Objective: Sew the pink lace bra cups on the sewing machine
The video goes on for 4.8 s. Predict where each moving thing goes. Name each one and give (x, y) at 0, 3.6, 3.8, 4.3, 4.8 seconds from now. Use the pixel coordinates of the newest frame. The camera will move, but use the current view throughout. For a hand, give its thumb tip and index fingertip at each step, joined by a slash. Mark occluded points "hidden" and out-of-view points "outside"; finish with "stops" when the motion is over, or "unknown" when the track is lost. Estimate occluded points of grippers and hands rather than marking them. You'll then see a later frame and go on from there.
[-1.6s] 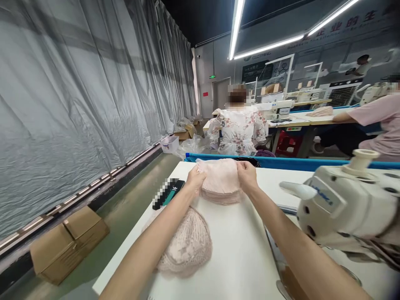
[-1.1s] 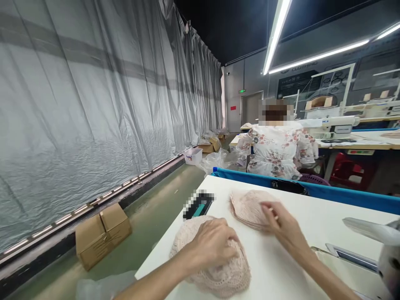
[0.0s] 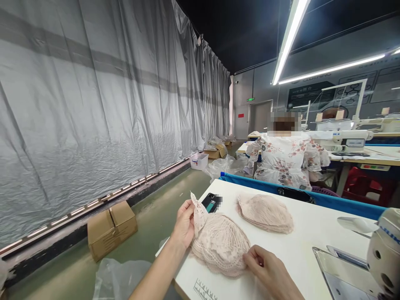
pink lace cup piece: (201, 218) outside stops
left hand: (199, 201)/(196, 203) outside outside outside unknown

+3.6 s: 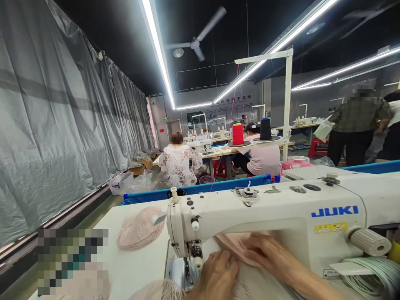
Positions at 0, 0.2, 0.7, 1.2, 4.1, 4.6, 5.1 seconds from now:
sheer pink mesh piece: hidden hidden hidden outside (252, 294) stops
left hand: (231, 281)/(239, 263) (233, 287)/(235, 266) (236, 278)/(243, 250) outside (227, 285)/(233, 255) (224, 280)/(233, 254) (227, 280)/(235, 252)

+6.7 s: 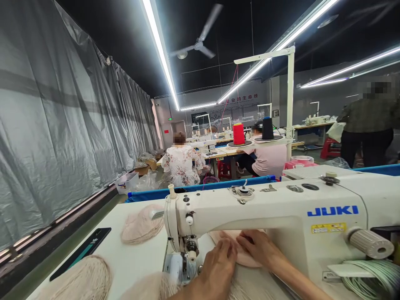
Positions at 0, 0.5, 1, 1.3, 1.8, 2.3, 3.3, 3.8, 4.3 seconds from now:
left hand: (226, 274)/(236, 245) (227, 270)/(237, 242) (225, 273)/(235, 242) (227, 276)/(234, 242) (225, 268)/(234, 248) (230, 264)/(236, 243) (244, 255)/(252, 238) unknown

